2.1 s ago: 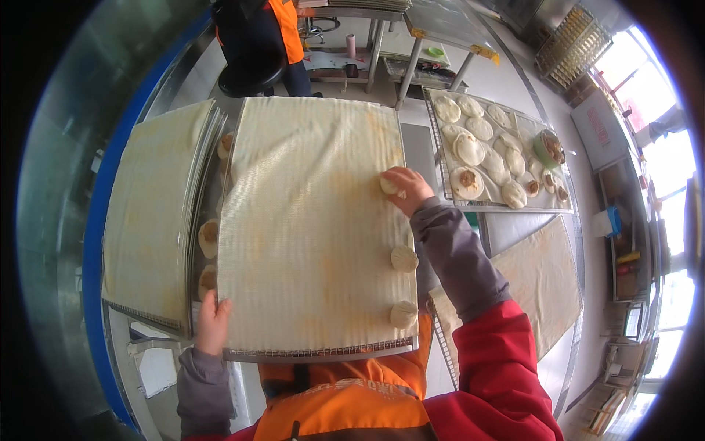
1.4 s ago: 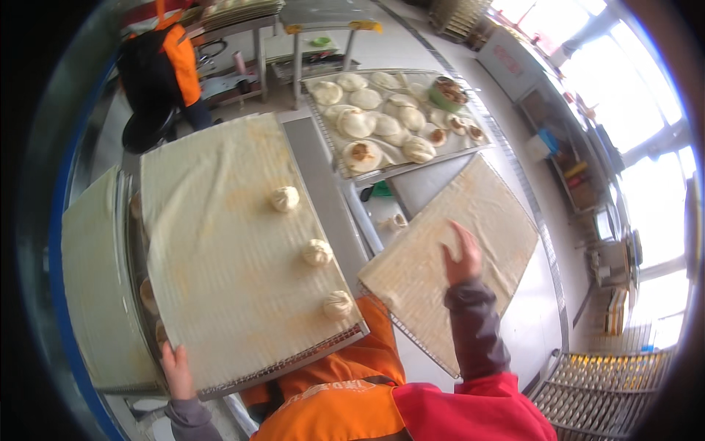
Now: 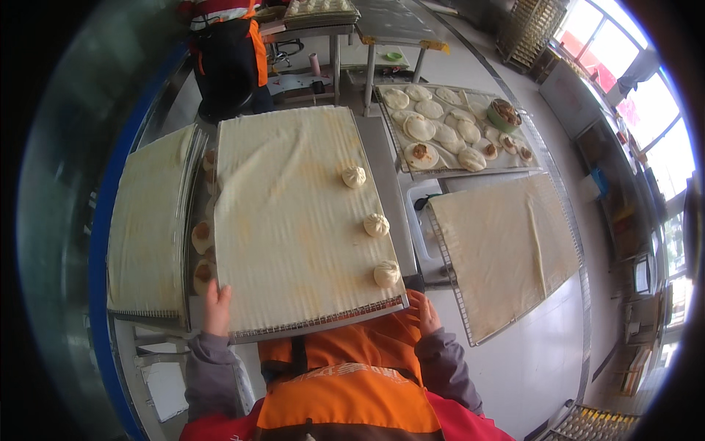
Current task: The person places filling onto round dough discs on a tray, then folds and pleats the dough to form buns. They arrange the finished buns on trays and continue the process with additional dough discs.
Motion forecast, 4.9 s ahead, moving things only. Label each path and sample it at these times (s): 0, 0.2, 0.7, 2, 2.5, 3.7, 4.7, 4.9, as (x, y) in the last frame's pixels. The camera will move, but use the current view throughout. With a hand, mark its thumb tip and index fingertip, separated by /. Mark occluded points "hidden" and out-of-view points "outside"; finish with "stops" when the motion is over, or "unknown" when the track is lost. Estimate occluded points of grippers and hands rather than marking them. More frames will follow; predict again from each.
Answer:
cloth-lined wire tray: (303, 215) (308, 212) (342, 202) (343, 208) (342, 204) (341, 201) (339, 201) (336, 190)
left hand: (227, 286)/(225, 277) (237, 287)/(234, 282) (274, 276)/(267, 280) (277, 289)/(263, 274) (273, 296)/(277, 296) (308, 319)/(306, 296) (232, 290)/(219, 273) (236, 283)/(230, 256)
right hand: (421, 297)/(408, 301) (410, 274)/(401, 280) (446, 273)/(439, 275) (440, 278)/(431, 288) (441, 266)/(431, 272) (432, 278)/(438, 276) (401, 302)/(399, 292) (276, 279)/(264, 255)

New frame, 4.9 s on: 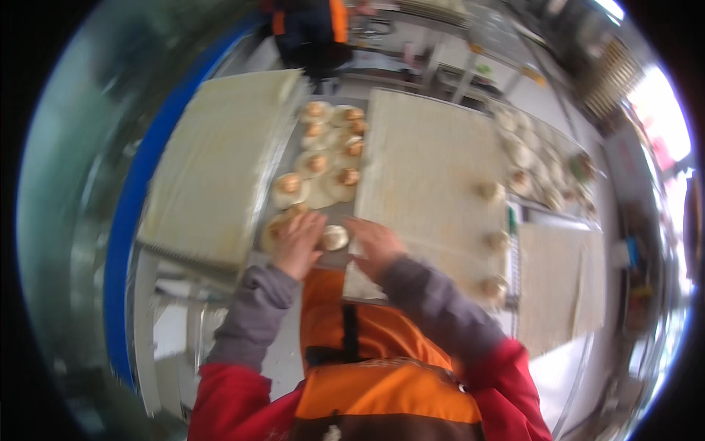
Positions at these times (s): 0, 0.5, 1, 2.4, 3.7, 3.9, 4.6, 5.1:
pleated bun: (306, 234) (301, 236) (431, 289) (427, 283) hidden hidden hidden hidden
pleated bun: (334, 237) (333, 258) (467, 289) hidden hidden hidden hidden hidden
dough disc with filling: hidden hidden hidden (222, 27) (222, 27) (170, 104) (156, 163) (138, 213)
round dough disc: hidden hidden hidden hidden (216, 47) (216, 47) (216, 47) (189, 119)
left hand: (313, 249)/(317, 219) (298, 249)/(304, 226) (426, 300)/(438, 277) (353, 180)/(343, 171) (171, 114)/(173, 117) (183, 109)/(180, 115) (157, 168)/(153, 162) (136, 219)/(147, 214)
right hand: (361, 257)/(356, 229) (339, 274)/(341, 247) (458, 301)/(473, 277) (444, 291)/(443, 270) (226, 144)/(223, 135) (205, 126)/(202, 123) (208, 81)/(206, 72) (192, 112)/(196, 103)

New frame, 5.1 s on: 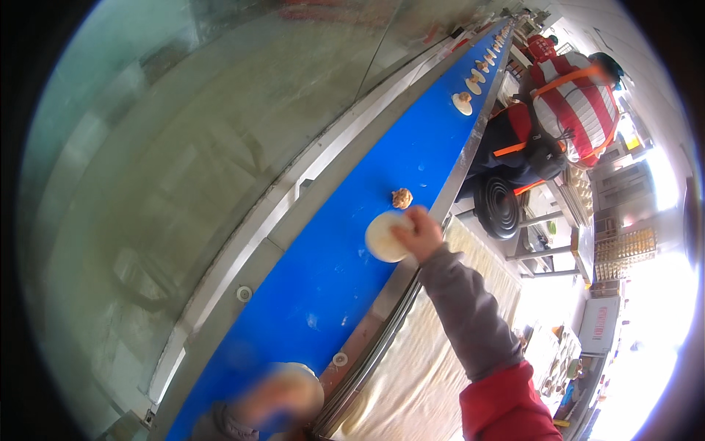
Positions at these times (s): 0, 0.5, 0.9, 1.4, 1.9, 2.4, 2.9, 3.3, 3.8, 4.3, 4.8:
dough disc with filling: (295, 386) (302, 384) (430, 289) (454, 257) stops
round dough disc: (388, 236) (348, 253) (474, 261) (483, 271) stops
dough disc with filling: (463, 104) (463, 104) (463, 104) (427, 180) (387, 255) (325, 333) (295, 391) (471, 312) (428, 307) stops
dough disc with filling: (474, 85) (474, 85) (474, 85) (474, 85) (474, 85) (382, 251) (391, 330) (510, 288) (503, 290) stops
round dough disc: hidden (478, 96) (478, 96) (478, 96) (478, 96) (478, 96) (478, 96) (478, 96) (478, 96) (478, 96) (211, 437)
dough disc with filling: hidden hidden (529, 120) (529, 120) (529, 120) (529, 120) (529, 120) (529, 120) (529, 120) (259, 402) outside
left hand: (301, 402)/(305, 382) (312, 392)/(309, 368) (433, 296)/(431, 274) (433, 202)/(430, 179) (358, 259)/(371, 242) (313, 331)/(306, 313) (298, 393)/(290, 368) (470, 315)/(461, 295) (389, 336)/(388, 315) (257, 402)/(248, 392) (210, 440)/(195, 432)
right hand: (398, 228)/(407, 215) (351, 275)/(343, 252) (482, 257)/(476, 254) (490, 262)/(494, 251) (423, 172)/(422, 164) (362, 239)/(372, 227) (373, 327)/(364, 308) (502, 284)/(498, 277) (473, 287)/(475, 273) (277, 371)/(264, 362) (241, 418)/(226, 403)

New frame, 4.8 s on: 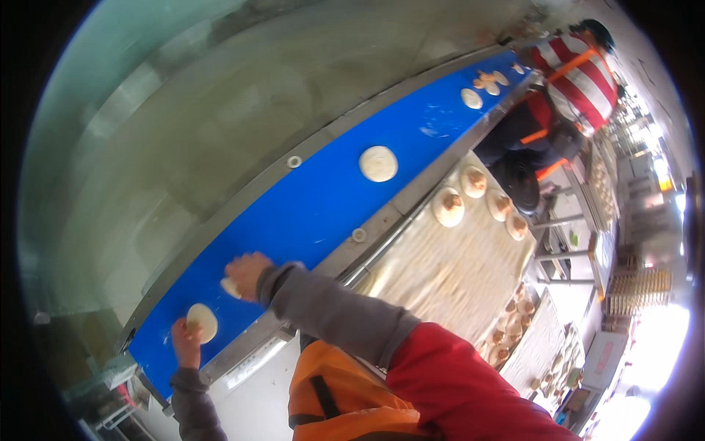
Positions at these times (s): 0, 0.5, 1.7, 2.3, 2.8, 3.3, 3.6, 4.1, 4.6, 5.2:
round dough disc: (202, 323) (312, 300) (481, 220) stops
dough disc with filling: (233, 286) (465, 231) (498, 247) stops
round dough disc: (378, 163) (378, 163) (197, 321) (226, 238) (236, 240) (461, 254) (467, 251) stops
round dough disc: (471, 98) (471, 98) (351, 182) (359, 185) (302, 176) (509, 258) (520, 264) stops
round dough disc: (491, 88) (491, 88) (491, 88) (491, 88) (491, 88) (491, 88) (491, 88) (193, 363) hidden hidden
round dough disc: (500, 77) (500, 77) (500, 77) (500, 77) (500, 77) (500, 77) (500, 77) (221, 335) (517, 360) hidden
dough disc with filling: hidden hidden (481, 87) (481, 87) (481, 87) (481, 87) (481, 87) (481, 87) (481, 87) (204, 338)
left hand: (198, 330)/(186, 318) (287, 304)/(288, 287) (197, 324)/(184, 314) (221, 237)/(216, 229) (245, 241)/(242, 235) (464, 257)/(461, 242) (261, 279)/(247, 265) (182, 345)/(171, 337) (232, 280)/(210, 261) (189, 334)/(182, 326)
right hand: (244, 294)/(236, 274) (466, 230)/(462, 223) (347, 200)/(358, 174) (362, 197)/(360, 188) (290, 182)/(294, 163) (501, 266)/(502, 250) (430, 245)/(420, 233) (208, 337)/(211, 327) (485, 357)/(490, 346) (492, 292)/(487, 280)

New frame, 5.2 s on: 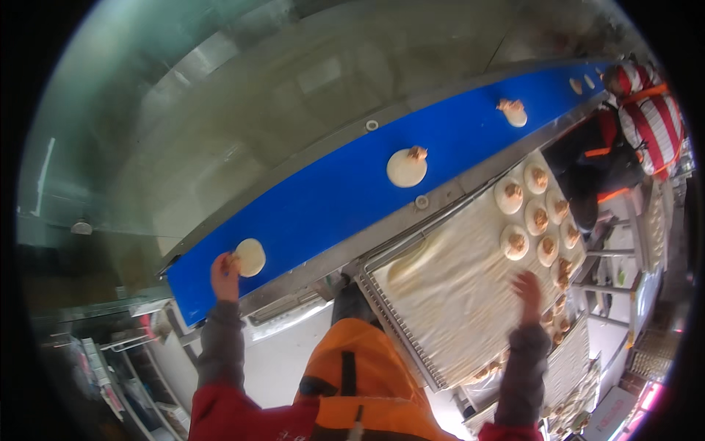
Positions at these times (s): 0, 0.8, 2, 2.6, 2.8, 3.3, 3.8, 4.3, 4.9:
dough disc with filling: (249, 257) (189, 294) (483, 214) stops
dough disc with filling: (407, 168) (303, 227) hidden (530, 267) stops
dough disc with filling: (515, 114) (515, 114) (309, 220) (240, 265) (220, 277) (294, 263) (511, 282) (508, 292) (508, 292)
dough disc with filling: (575, 85) (575, 85) (575, 85) (453, 119) (457, 145) (537, 294) stops
round dough disc: hidden (561, 61) (561, 61) (561, 61) (561, 61) (561, 61) (561, 61) (561, 61) (300, 128)
dough disc with filling: hidden hidden (553, 85) (553, 85) (553, 85) (553, 85) (553, 85) (553, 85) (408, 147)
left hand: (234, 262)/(229, 254) (196, 293)/(188, 282) (313, 232)/(310, 211) (234, 262)/(226, 253) (215, 268)/(209, 260) (286, 258)/(286, 251) (508, 287)/(513, 270) (398, 234)/(400, 210) (281, 208)/(272, 203)
right hand: (528, 292)/(525, 279) (303, 223)/(310, 205) (512, 179)/(518, 161) (440, 141)/(451, 134) (429, 177)/(440, 163) (533, 297)/(535, 290) (506, 286)/(519, 275) (517, 259)/(526, 243) (413, 166)/(412, 148)

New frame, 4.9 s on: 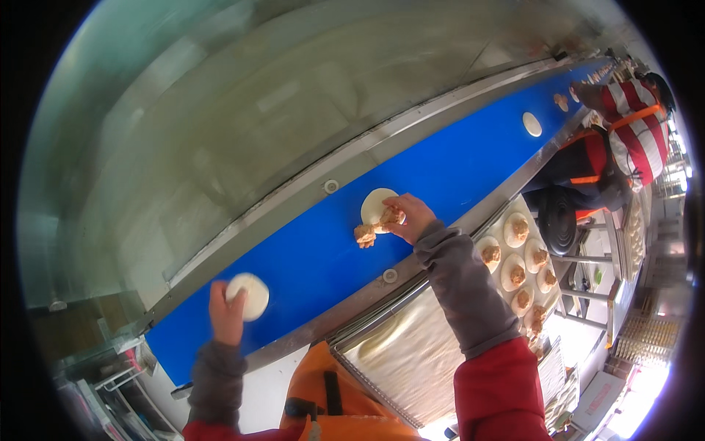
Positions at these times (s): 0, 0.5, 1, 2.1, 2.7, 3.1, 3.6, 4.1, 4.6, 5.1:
round dough disc: (247, 297) (303, 271) (396, 337) (453, 319) stops
dough disc with filling: (380, 207) (313, 259) (471, 341) (550, 297) stops
round dough disc: (532, 123) (532, 123) (532, 123) (353, 248) (306, 224) (339, 234) (374, 319) (432, 305) (425, 303) (425, 303)
dough disc with filling: (561, 101) (561, 101) (561, 101) (561, 101) (408, 205) (358, 242) (423, 361) (494, 365) (498, 367) hidden
dough disc with filling: hidden hidden hidden (571, 128) (571, 128) (571, 128) (571, 128) (571, 128) (437, 212) (400, 255)
left hand: (245, 291)/(234, 285) (298, 280)/(290, 262) (372, 334)/(379, 322) (344, 257)/(337, 236) (303, 222)/(295, 206) (340, 256)/(341, 232) (364, 325)/(372, 305) (427, 317)/(447, 292) (426, 203)/(432, 184) (348, 238)/(349, 213)
right hand: (386, 228)/(384, 207) (303, 272)/(311, 260) (460, 344)/(467, 325) (552, 299)/(561, 291) (411, 197)/(431, 188) (342, 246)/(366, 228) (396, 363)/(397, 342) (482, 371)/(500, 350) (509, 343)/(516, 332) (473, 354)/(478, 336)

